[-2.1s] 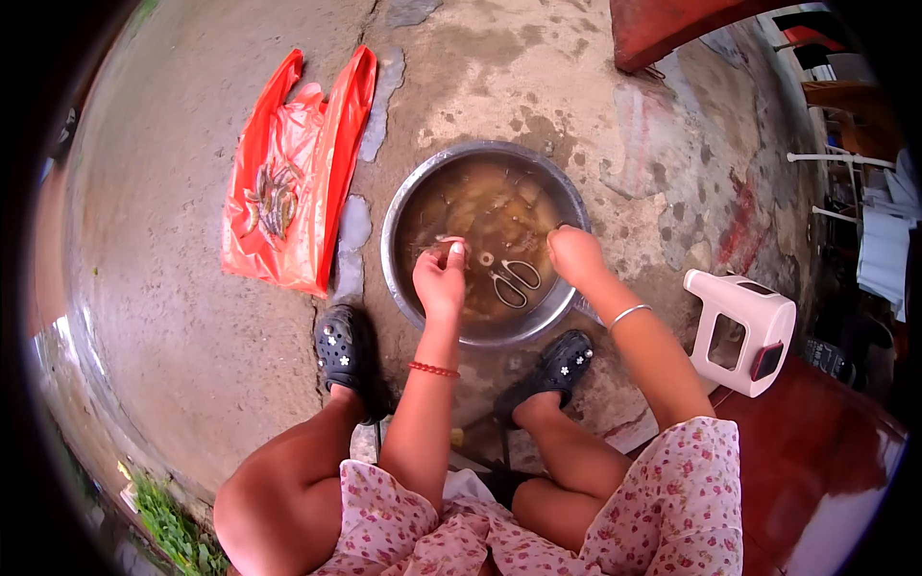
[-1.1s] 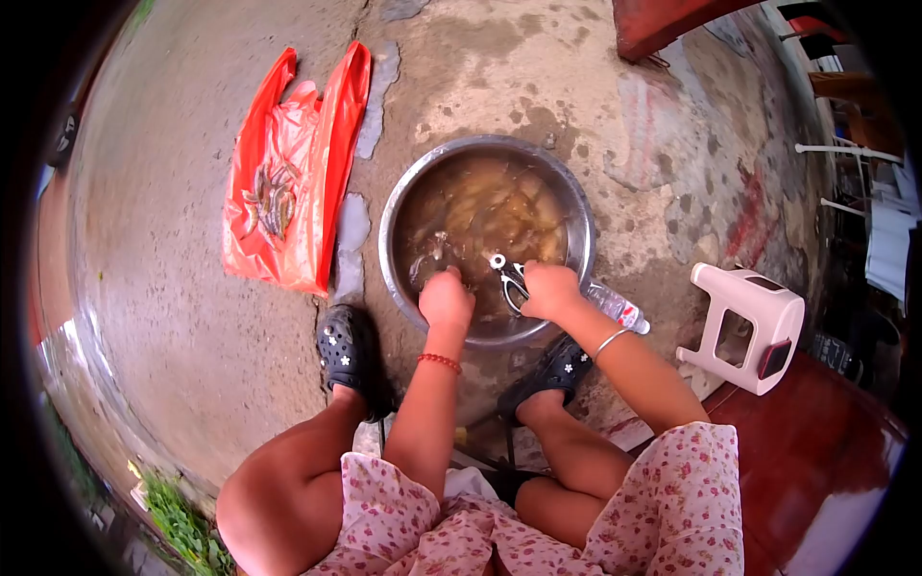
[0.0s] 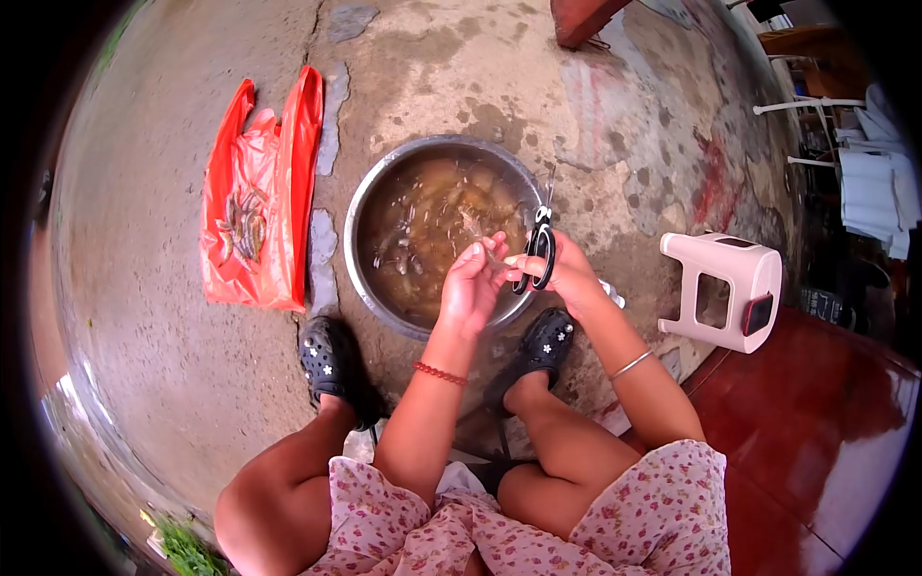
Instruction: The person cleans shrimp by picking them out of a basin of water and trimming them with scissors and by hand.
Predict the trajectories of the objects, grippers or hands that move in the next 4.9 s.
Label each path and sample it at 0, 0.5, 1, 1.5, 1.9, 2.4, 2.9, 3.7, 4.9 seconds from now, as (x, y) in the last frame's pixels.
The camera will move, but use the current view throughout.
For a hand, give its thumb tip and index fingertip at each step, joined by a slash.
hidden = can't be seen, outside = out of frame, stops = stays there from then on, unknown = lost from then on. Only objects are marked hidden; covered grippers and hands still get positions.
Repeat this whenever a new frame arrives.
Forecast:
black and white kitchen scissors: (543, 220) (522, 217) (518, 218) (525, 211) (510, 226) (495, 265) (502, 264) (498, 272) (497, 273)
small grey raw shrimp: (486, 245) (493, 243) (490, 250) (484, 241) (473, 235) (443, 222) stops
left hand: (479, 244)/(490, 244) (499, 251)/(507, 250) (491, 247)/(503, 248) (488, 246)/(493, 239) (470, 234)/(476, 229) (446, 223)/(452, 215) (440, 224)/(448, 216) stops
right hand: (520, 257)/(528, 240) (508, 260)/(515, 232) (506, 263)/(514, 236) (513, 260)/(526, 229) (515, 273)/(522, 235) (503, 304)/(517, 268) (515, 299)/(527, 264) (513, 303)/(520, 274) (513, 301)/(520, 281)

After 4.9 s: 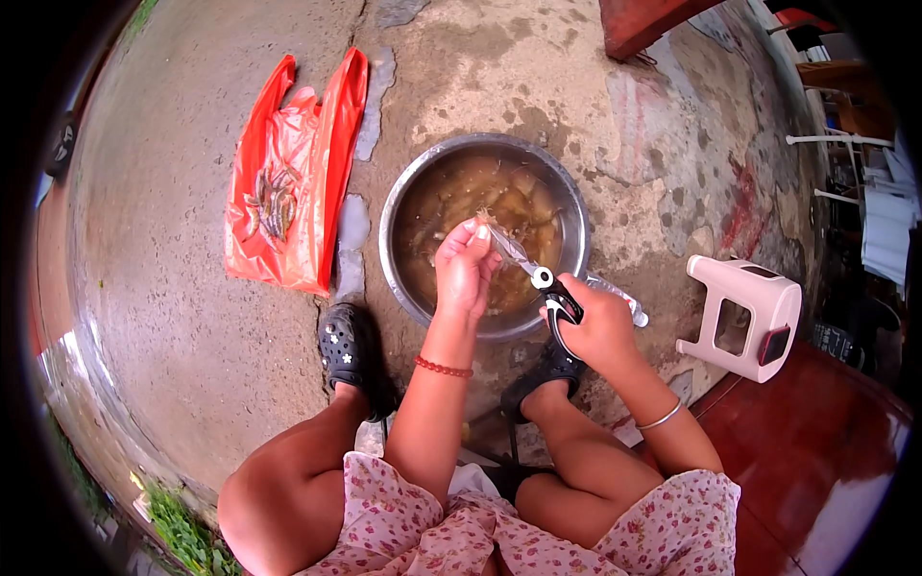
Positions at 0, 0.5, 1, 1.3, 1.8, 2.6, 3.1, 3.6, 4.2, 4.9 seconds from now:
black and white kitchen scissors: (543, 281) (543, 271) (544, 275) (542, 274) (545, 276) (556, 263) (541, 283) (545, 287) (550, 260) (563, 259)
small grey raw shrimp: (487, 228) (498, 228) (495, 232) (497, 240) (499, 250) (498, 249) hidden hidden (400, 198) hidden
left hand: (485, 227)/(491, 221) (498, 233)/(506, 225) (490, 229)/(498, 225) (489, 232)/(499, 236) (496, 234)/(505, 239) (493, 231)/(496, 221) (469, 288)/(471, 269) (484, 300)/(490, 264) (384, 196)/(372, 188) (365, 159)/(347, 144)
right hand: (551, 310)/(560, 290) (550, 302)/(559, 280) (546, 310)/(558, 279) (544, 309)/(557, 278) (543, 312)/(549, 287) (549, 298)/(562, 277) (563, 300)/(563, 290) (559, 314)/(567, 299) (560, 289)/(568, 262) (572, 287)/(581, 267)

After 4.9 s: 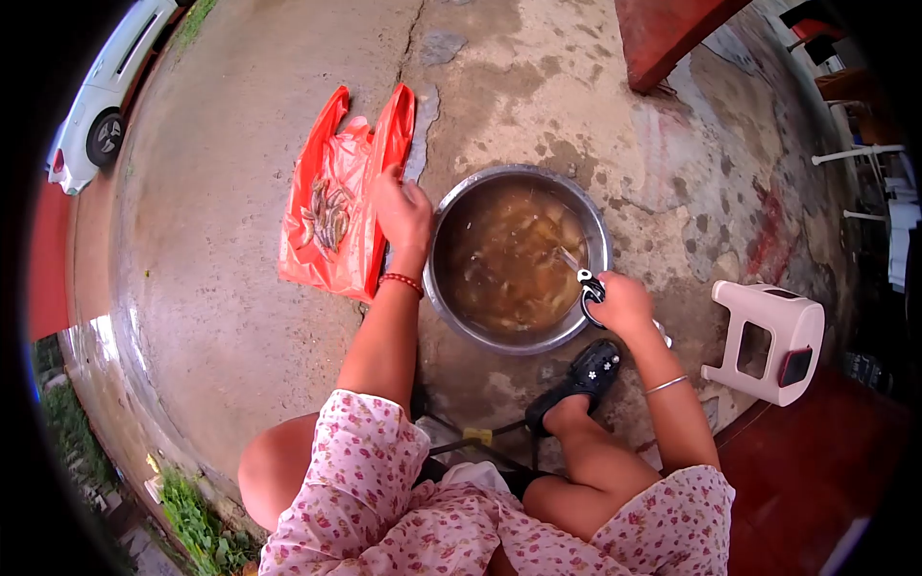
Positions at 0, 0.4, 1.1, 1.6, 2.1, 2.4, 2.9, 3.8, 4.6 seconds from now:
black and white kitchen scissors: (585, 278) (588, 291) (564, 259) (564, 246) (561, 252) (571, 248) (581, 251) (555, 290) (554, 287)
small grey raw shrimp: hidden hidden (476, 270) (523, 266) (547, 281) (549, 279) (539, 268) (514, 245) (515, 248)
left hand: (412, 183)/(396, 169) (510, 263)/(502, 260) (486, 273)/(481, 270) (528, 272)/(522, 267) (539, 268)/(543, 273) (548, 278)/(554, 269) (539, 262)/(541, 258) (509, 239)/(516, 240) (506, 241)/(515, 243)
right hand: (592, 304)/(601, 286) (593, 315)/(600, 302) (571, 291)/(580, 268) (563, 280)/(571, 253) (567, 283)/(570, 253) (565, 284)/(573, 261) (573, 274)/(578, 265) (543, 328)/(564, 284) (546, 322)/(565, 283)

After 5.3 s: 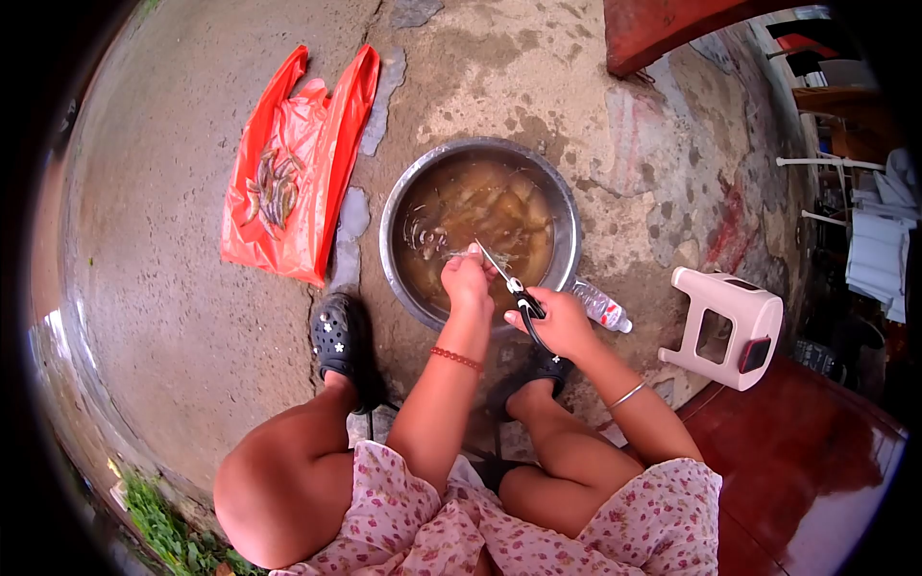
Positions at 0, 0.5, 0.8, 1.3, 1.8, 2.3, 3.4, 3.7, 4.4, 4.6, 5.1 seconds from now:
black and white kitchen scissors: (516, 289) (507, 297) (512, 293) (531, 279) (527, 285) (535, 281) (542, 263) (541, 275) (539, 276) stops
small grey raw shrimp: (474, 258) (486, 271) (477, 263) (474, 217) (469, 214) (470, 213) (481, 216) (473, 208) (463, 201) (469, 206) (476, 207)
left hand: (474, 240)/(480, 251) (470, 259)/(474, 263) (469, 255)/(473, 257) (461, 218)/(466, 209) (463, 217)/(466, 208) (465, 217)/(467, 203) (468, 211)/(473, 214) (461, 204)/(467, 206) (465, 204)/(468, 205) (467, 206)/(471, 208) (467, 206)/(472, 199)
right hand: (509, 318)/(529, 313) (501, 321)/(523, 324) (503, 314)/(523, 326) (529, 313)/(541, 285) (540, 309)/(545, 288) (544, 310)/(550, 289) (529, 302)/(534, 283) (544, 308)/(549, 280) (559, 307)/(559, 283) (554, 308)/(557, 278) (546, 307)/(549, 272)

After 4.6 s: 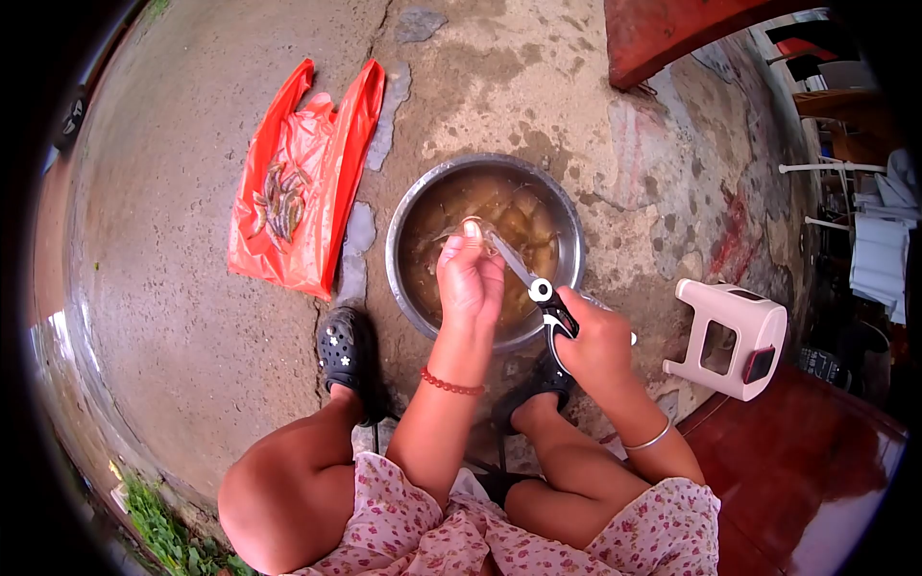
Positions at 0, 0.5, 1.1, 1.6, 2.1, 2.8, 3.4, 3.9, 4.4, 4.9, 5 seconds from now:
black and white kitchen scissors: (540, 291) (536, 292) (538, 296) (530, 300) (518, 298) (513, 268) stops
small grey raw shrimp: (474, 223) (480, 224) (484, 221) (476, 221) (497, 228) (522, 242) (535, 244) (543, 254) stops
left hand: (471, 223)/(475, 225) (472, 224)/(477, 217) (476, 226)/(479, 211) (460, 222)/(467, 207) (490, 225)/(499, 216) (510, 232)/(518, 226) (535, 243)/(546, 248) (542, 255)/(546, 249) (536, 252)/(546, 246) stops
right hand: (557, 323)/(560, 294) (549, 322)/(553, 288) (540, 321)/(549, 292) (537, 326)/(547, 303) (529, 320)/(532, 299) (561, 273)/(560, 265) (556, 268)/(560, 255) (559, 273)/(564, 260) (562, 262)/(557, 255) (563, 271)/(567, 260) (563, 269)/(566, 258)

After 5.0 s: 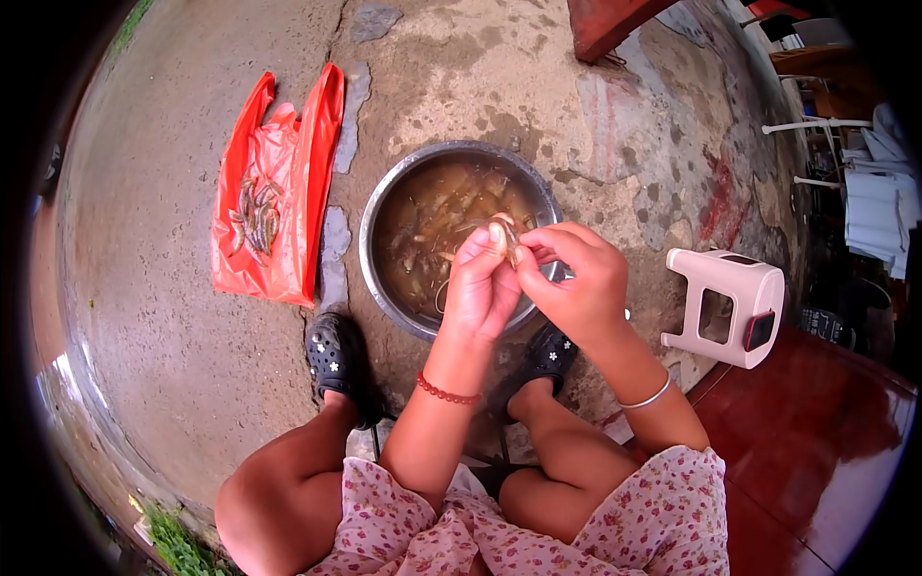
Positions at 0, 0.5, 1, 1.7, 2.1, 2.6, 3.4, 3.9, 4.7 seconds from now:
black and white kitchen scissors: (474, 256) (474, 256) (474, 256) (474, 256) (474, 256) (474, 256) (474, 256) (443, 247) (449, 257)
small grey raw shrimp: (510, 238) (510, 238) (509, 233) (510, 239) (509, 239) (499, 234) (413, 243) (411, 261) (425, 272)
left hand: (497, 231)/(507, 223) (492, 229)/(508, 223) (500, 228)/(508, 231) (496, 229)/(507, 223) (487, 228)/(504, 221) (478, 219)/(495, 217) (426, 237)/(421, 238) (422, 248)/(416, 253) (434, 272)/(428, 269)
right hand: (528, 252)/(530, 240) (527, 251)/(532, 237) (527, 250)/(535, 245) (529, 261)/(542, 249) (526, 267)/(540, 253) (531, 267)/(541, 257) (530, 237)/(526, 236) (450, 292)/(476, 273) (493, 285)/(494, 267)

